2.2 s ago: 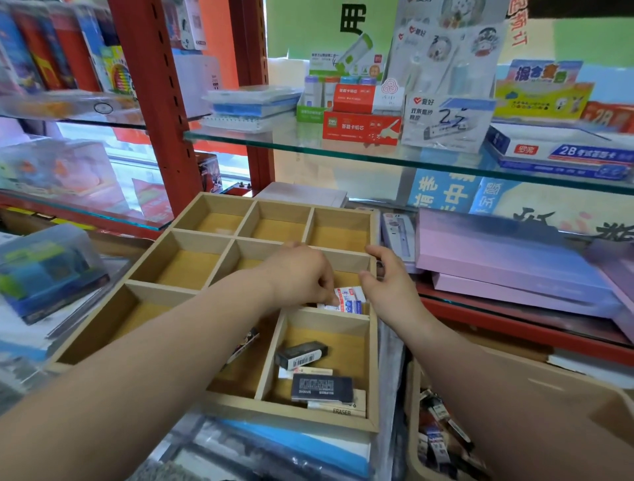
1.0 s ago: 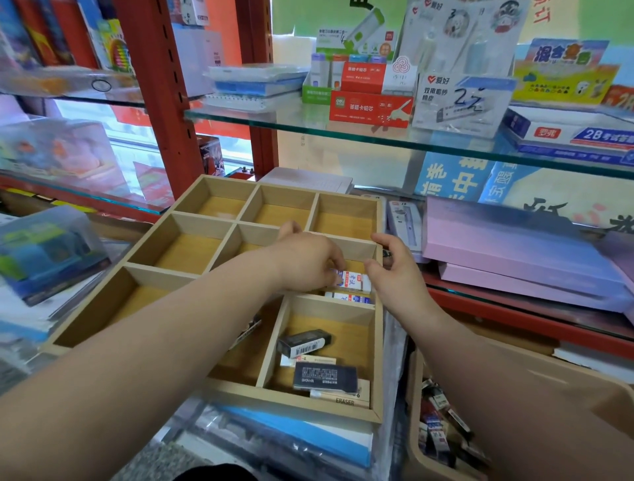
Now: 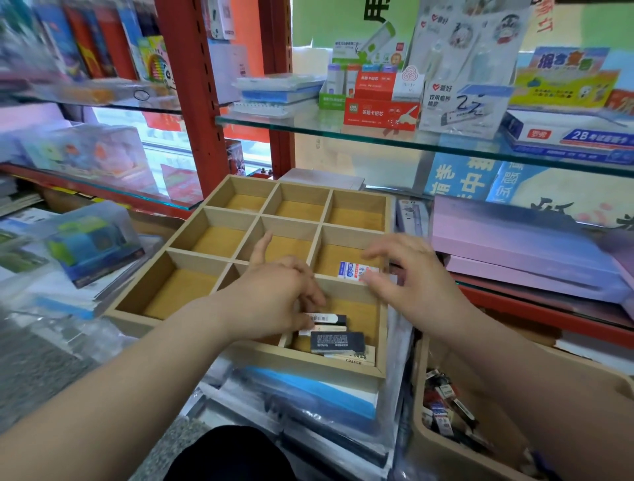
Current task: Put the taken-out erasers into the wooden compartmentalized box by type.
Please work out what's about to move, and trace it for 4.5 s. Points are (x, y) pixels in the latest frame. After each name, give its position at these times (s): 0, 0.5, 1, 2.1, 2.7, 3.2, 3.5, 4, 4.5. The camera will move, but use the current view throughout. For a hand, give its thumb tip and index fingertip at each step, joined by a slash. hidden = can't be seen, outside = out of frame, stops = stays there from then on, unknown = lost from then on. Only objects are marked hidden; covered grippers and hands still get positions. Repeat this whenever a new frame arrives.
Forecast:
black eraser with barcode: (325, 319) (325, 319) (327, 318) (332, 290) (260, 302) (275, 302) (263, 323) (269, 335) (272, 335)
dark gray eraser: (337, 342) (340, 342) (368, 300) (371, 298) (306, 273) (295, 275) stops
black eraser with gold picture: (264, 309) (264, 309) (264, 309) (264, 309) (264, 309) (270, 321) (274, 328) hidden hidden
left hand: (321, 317)/(332, 302) (326, 310)/(331, 298) (340, 332)/(338, 302) (337, 287)/(339, 275) (253, 296)/(257, 282) (269, 313)/(286, 284) (252, 329)/(282, 311) (266, 325)/(271, 322) (262, 333)/(263, 328)
right hand: (357, 267)/(351, 246) (342, 345)/(330, 329) (372, 288)/(373, 279) (377, 283)/(379, 268) (306, 252)/(304, 235) (290, 256)/(285, 242) stops

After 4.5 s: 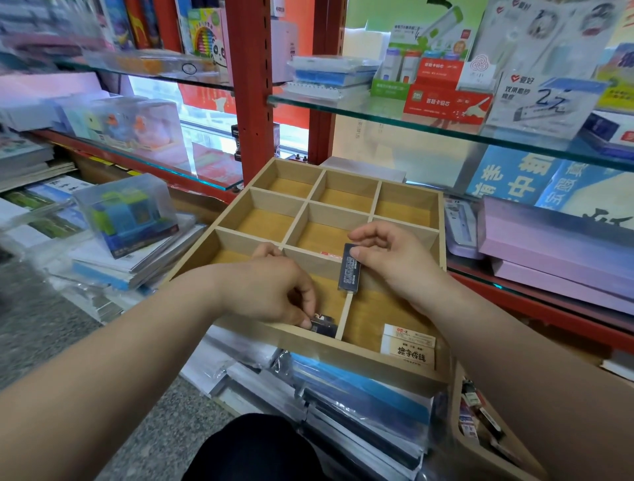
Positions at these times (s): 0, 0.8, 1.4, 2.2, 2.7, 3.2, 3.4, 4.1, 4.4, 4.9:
black eraser with barcode: (322, 325) (311, 313) stops
dark gray eraser: (350, 268) (325, 257) (319, 299) stops
left hand: (313, 322)/(314, 318) (310, 289)/(311, 268) (321, 370)/(314, 253) (408, 331)/(413, 326) (413, 321)/(408, 321) (489, 329)/(521, 303) outside (519, 439)/(478, 415) (518, 443)/(476, 410) (514, 441)/(471, 415)
right hand: (346, 246)/(345, 234) (326, 238)/(317, 226) (344, 229)/(323, 223) (423, 268)/(411, 259) (424, 267)/(411, 262) (445, 279)/(436, 259) (534, 324)/(520, 308) (508, 434)/(501, 397) (466, 456)/(464, 395) (468, 457)/(446, 405)

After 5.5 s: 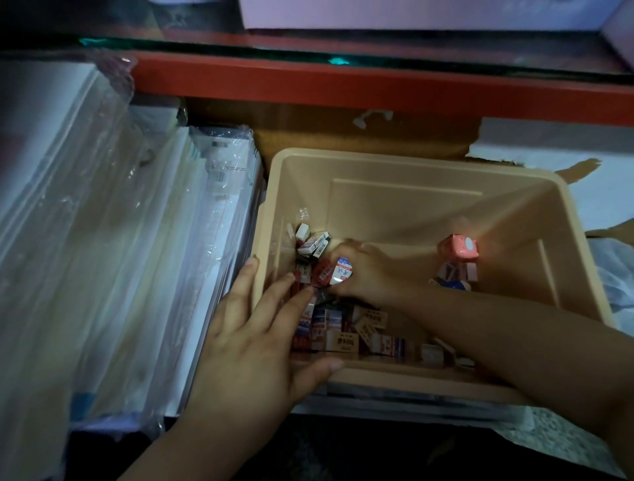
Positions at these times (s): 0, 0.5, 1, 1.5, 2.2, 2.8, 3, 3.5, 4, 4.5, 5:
white and blue eraser: (341, 271) (348, 257) (330, 268) (376, 243) hidden hidden hidden hidden hidden hidden hidden
cream eraser: hidden (337, 283) (330, 292) (378, 270) hidden hidden hidden hidden hidden hidden hidden
black eraser with gold picture: hidden hidden (345, 294) (398, 270) hidden hidden hidden hidden hidden hidden hidden
red eraser: (323, 272) (327, 264) (321, 262) (361, 237) hidden hidden hidden hidden hidden hidden hidden
left hand: (340, 335)/(303, 293) (342, 337)/(308, 288) (336, 320)/(301, 298) (335, 328)/(301, 296) unknown
right hand: (322, 293)/(326, 267) (333, 263)/(330, 253) (318, 281)/(314, 267) (363, 254)/(351, 232) unknown

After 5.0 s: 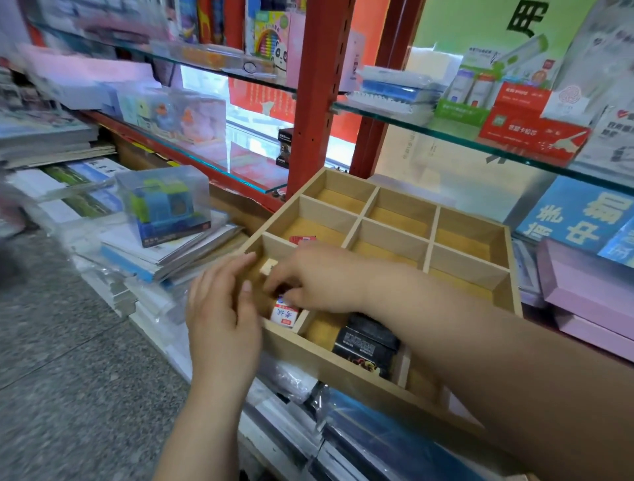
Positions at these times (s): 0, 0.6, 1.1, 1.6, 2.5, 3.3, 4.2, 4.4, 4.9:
white and blue eraser: (285, 310) (283, 301) (486, 286) (474, 290) hidden hidden hidden hidden (468, 292)
cream eraser: (269, 267) (269, 267) (269, 267) (269, 267) (269, 267) (269, 267) (284, 275) (296, 284) (345, 225)
red eraser: (303, 240) (303, 240) (303, 240) (303, 240) (303, 240) (299, 233) (289, 238) stops
left hand: (245, 278)/(256, 249) (250, 280)/(260, 258) (297, 285)/(298, 273) (307, 284)/(302, 274) (251, 284)/(250, 258) (251, 287)/(257, 258) (254, 289)/(258, 263) (253, 289)/(256, 264) (268, 280)/(261, 261)
right hand: (277, 289)/(254, 282) (278, 297)/(276, 294) (483, 282)/(478, 270) (466, 274)/(455, 271) (303, 221)/(297, 212) (296, 230)/(290, 220) (286, 274)/(252, 259) (290, 271)/(255, 265) (353, 218)/(344, 207)

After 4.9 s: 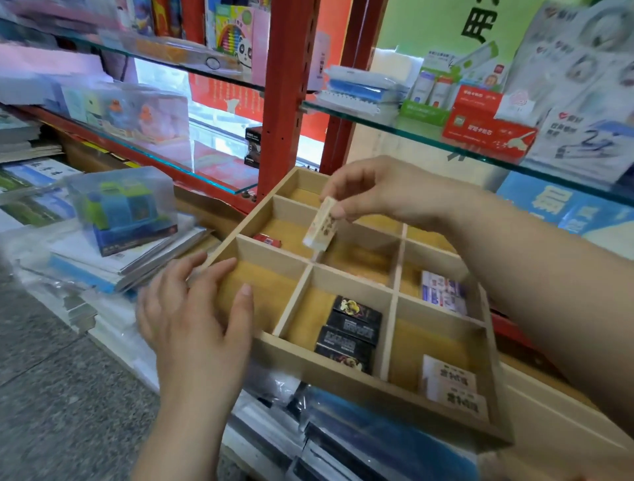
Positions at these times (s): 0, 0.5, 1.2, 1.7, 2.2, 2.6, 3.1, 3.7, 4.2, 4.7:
cream eraser: (322, 224) (452, 337) (449, 353) stops
left hand: (247, 284)/(237, 265) (392, 331)/(388, 314) (394, 337)/(386, 326) outside outside/(504, 474) outside/(495, 475) outside/(496, 471) outside/(497, 469) outside/(496, 473) outside/(496, 472)
right hand: (329, 217)/(320, 207) (438, 328)/(415, 328) (448, 327)/(420, 323) (603, 407)/(581, 403) outside/(539, 470) outside/(484, 476) outside/(459, 475) outside/(457, 475) outside/(461, 480) outside

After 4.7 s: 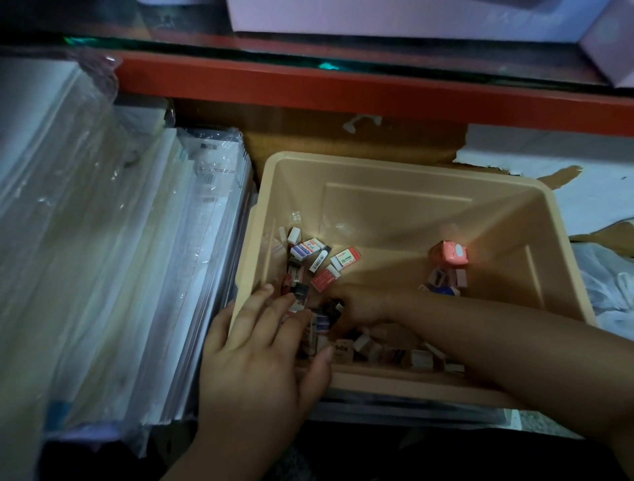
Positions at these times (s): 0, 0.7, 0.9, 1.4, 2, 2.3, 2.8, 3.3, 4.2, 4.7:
white and blue eraser: (321, 327) (346, 290) (392, 250) hidden hidden hidden hidden hidden hidden hidden
white and blue eraser: hidden (397, 290) (471, 258) hidden hidden hidden hidden hidden hidden hidden
black eraser with white text: (334, 309) (369, 263) (451, 239) hidden hidden hidden hidden hidden hidden hidden
black eraser: hidden (348, 264) (408, 213) hidden hidden hidden hidden hidden hidden hidden
left hand: (320, 338)/(299, 308) (321, 342)/(302, 314) (361, 419)/(353, 368) unknown
right hand: (327, 333)/(313, 307) (350, 288)/(348, 274) (402, 251)/(398, 231) unknown

